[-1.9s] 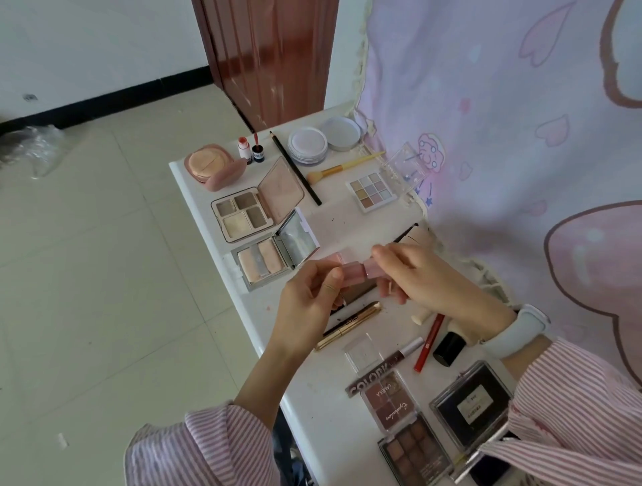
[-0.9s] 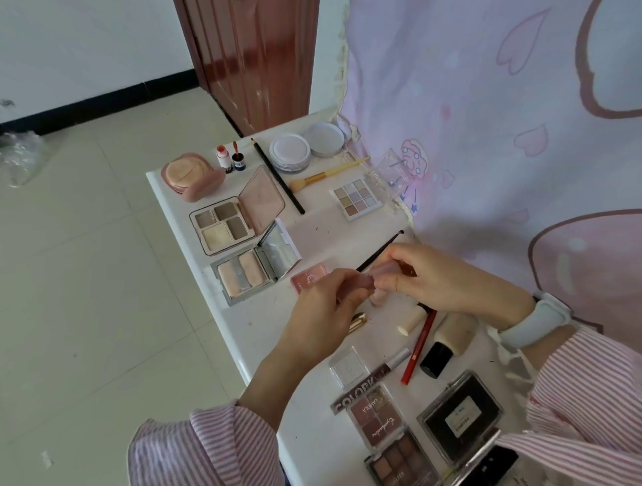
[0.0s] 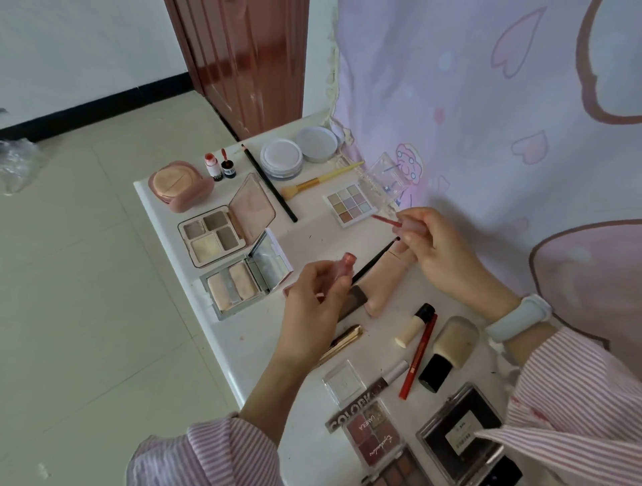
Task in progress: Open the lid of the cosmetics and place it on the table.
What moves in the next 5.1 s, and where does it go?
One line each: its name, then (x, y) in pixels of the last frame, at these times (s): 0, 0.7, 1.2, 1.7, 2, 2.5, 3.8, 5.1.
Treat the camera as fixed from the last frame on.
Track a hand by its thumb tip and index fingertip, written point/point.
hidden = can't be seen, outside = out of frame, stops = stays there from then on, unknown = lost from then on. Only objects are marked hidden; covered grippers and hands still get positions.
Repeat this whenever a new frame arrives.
pink lip gloss bottle: (344, 269) (328, 221) (329, 216) stops
pink lip gloss applicator cap: (409, 226) (375, 222) (354, 228) stops
beige cosmetic tube: (384, 280) (384, 280) (384, 280) (384, 282) (385, 287) (404, 320) (337, 395) (304, 246)
beige tube cap: (403, 251) hidden hidden hidden hidden (439, 302) (406, 328) hidden
left hand: (352, 267)/(347, 264) (334, 212)/(329, 213) (334, 203)/(311, 204) (350, 274)/(353, 254) (355, 294)/(357, 276) (392, 310)/(377, 276) (350, 372)/(351, 375) (217, 311)/(189, 291)
right hand: (398, 229)/(392, 213) (363, 221)/(369, 220) (346, 226)/(355, 221) (410, 277)/(389, 254) (420, 285)/(404, 268) (411, 315)/(409, 297) (401, 316)/(391, 303) (328, 244)/(331, 245)

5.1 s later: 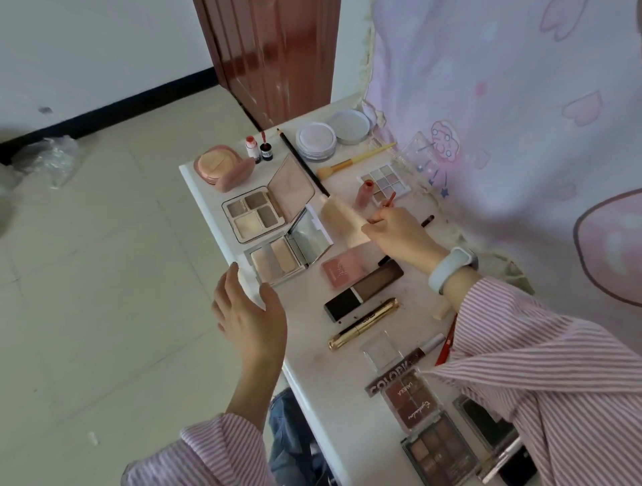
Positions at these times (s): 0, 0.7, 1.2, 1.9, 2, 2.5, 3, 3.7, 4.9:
square glass foundation bottle: (377, 281) (377, 281) (377, 281) (360, 275) (357, 278) (357, 303) (372, 301) (373, 305) (419, 215)
square black bottle cap: (342, 305) (342, 305) (342, 305) (383, 245) (391, 244) (385, 280) (402, 279) (392, 291) (459, 234)
left hand: (261, 282)/(235, 264) (275, 302)/(241, 286) (276, 303)/(242, 286) (268, 295)/(245, 278) (278, 292)/(260, 272) (375, 321)/(346, 289) (395, 310)/(363, 287) (417, 311)/(381, 269) (431, 223)/(426, 195)
right hand: (363, 222)/(365, 224) (365, 223)/(377, 208) (385, 258)/(369, 243) (364, 270)/(366, 259) (365, 271)/(367, 264) (377, 250)/(395, 279) (378, 254)/(412, 277) (384, 260)/(406, 292) (451, 232)/(456, 240)

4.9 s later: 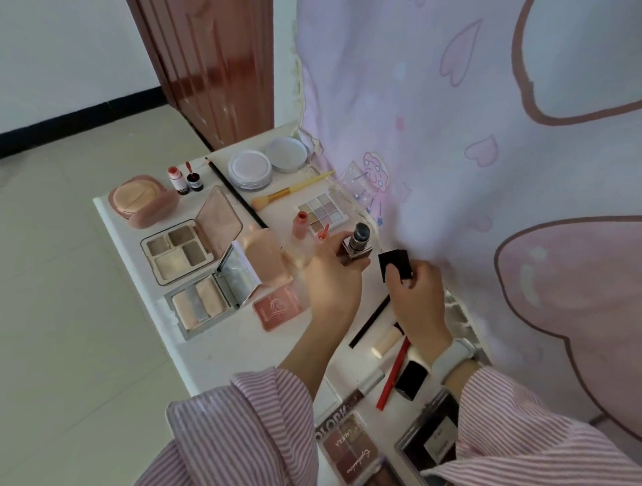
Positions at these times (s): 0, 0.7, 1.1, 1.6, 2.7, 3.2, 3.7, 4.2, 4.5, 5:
square glass foundation bottle: (354, 246) (362, 225) stops
square black bottle cap: (395, 265) (374, 248) stops
slim black eyeliner pen: (369, 322) (369, 322) (381, 320) (357, 322) (360, 288) (344, 269) (339, 271) (331, 276) stops
slim black eyeliner cap: hidden hidden hidden (333, 321) (298, 311) (343, 292) (348, 285) (332, 286) stops
pink blush compact with clear lid: (278, 307) (278, 307) (278, 307) (278, 307) (278, 307) (278, 307) (278, 307) (277, 304) (278, 313) (235, 367)
left hand: (365, 256)/(358, 227) (351, 260)/(349, 227) (322, 305)/(325, 284) (312, 346)/(306, 319) (288, 323)/(296, 296) (326, 308)/(337, 296) (333, 293)/(342, 273) (224, 371)/(233, 350) (226, 367)/(231, 346) (226, 355)/(248, 349)
right hand: (387, 263)/(393, 270) (370, 260)/(381, 262) (404, 295)/(388, 288) (385, 305)/(382, 309) (393, 291)/(385, 283) (373, 282)/(369, 282) (372, 283)/(367, 273) (253, 317)/(298, 285) (262, 330)/(287, 299) (241, 391)/(237, 357)

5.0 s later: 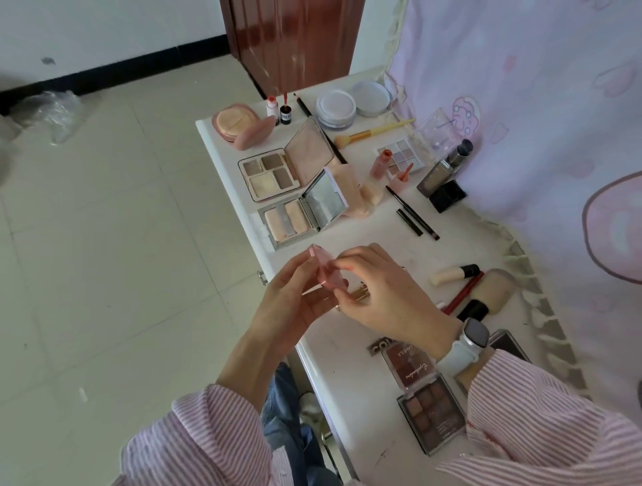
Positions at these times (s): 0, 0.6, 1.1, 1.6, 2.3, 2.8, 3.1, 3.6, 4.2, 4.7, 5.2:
pink blush compact with clear lid: (328, 269) (349, 266) (359, 249) (368, 232) stops
gold mascara tube: (358, 295) (358, 295) (358, 295) (358, 295) (358, 295) (359, 295) (365, 310) (354, 311) (354, 302) (355, 304) (357, 308)
left hand: (322, 257)/(335, 259) (339, 253)/(354, 263) (347, 235)/(361, 246) (358, 261)/(349, 238) (344, 276)/(343, 264) (351, 304)/(341, 294) (349, 303)/(334, 319) (328, 288)/(319, 303) (339, 304)/(328, 278) (349, 301)/(332, 277) (355, 304)/(338, 284)
right hand: (334, 286)/(327, 263) (374, 249)/(365, 246) (386, 223)/(378, 225) (399, 205)/(392, 215) (409, 240)/(409, 233) (365, 289)/(356, 279) (373, 298)/(365, 293) (362, 290)/(353, 276) (368, 292)/(356, 282) (364, 296)/(353, 286) (366, 297)/(354, 286)

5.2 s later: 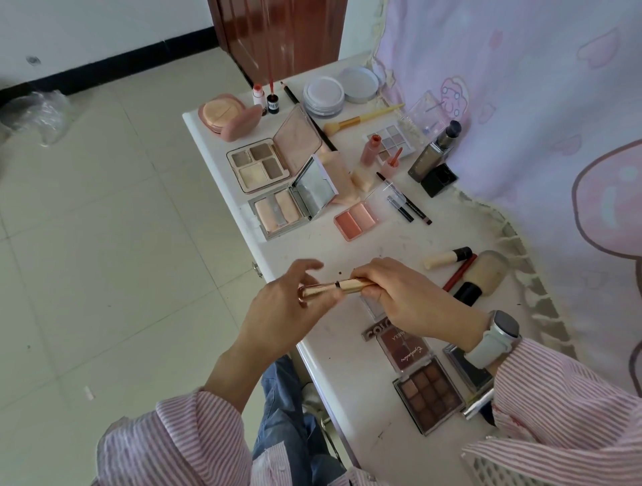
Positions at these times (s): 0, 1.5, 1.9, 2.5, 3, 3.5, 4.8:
gold mascara tube: (339, 287) (315, 247) (323, 255) (331, 253) (376, 210) (332, 208) (331, 211)
left hand: (346, 289)/(330, 271) (283, 226)/(273, 212) (266, 216)/(256, 208) (291, 192)/(283, 180) (303, 279)/(277, 251) (306, 284)/(272, 255) (304, 284)/(285, 264)
right hand: (358, 283)/(346, 272) (339, 268)/(335, 262) (344, 270)/(341, 265) (344, 274)/(338, 267) (356, 240)/(360, 237) (325, 223)/(336, 233) (359, 303)/(377, 263)

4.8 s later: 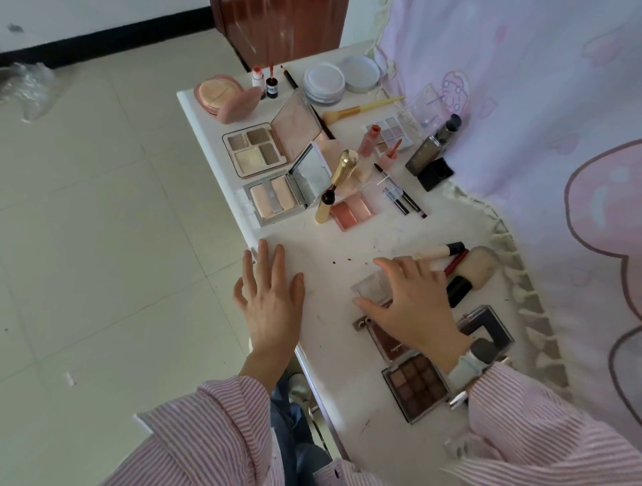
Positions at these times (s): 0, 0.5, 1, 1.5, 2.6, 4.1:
gold mascara tube: (328, 198) (328, 198) (328, 198) (328, 198) (328, 198) (382, 185)
small clear compact with white powder: (372, 289) (351, 271) (315, 261) (334, 281) (298, 246) (294, 253)
left hand: (298, 273)/(279, 252) (304, 263)/(307, 258) (330, 280)/(309, 230) (352, 294)/(339, 249) (296, 265)/(278, 235) (305, 262)/(281, 241)
right hand: (353, 293)/(371, 255) (341, 288)/(358, 241) (359, 264)/(348, 254) (336, 276)/(333, 271) (338, 229)/(331, 225) (367, 214)/(370, 215)

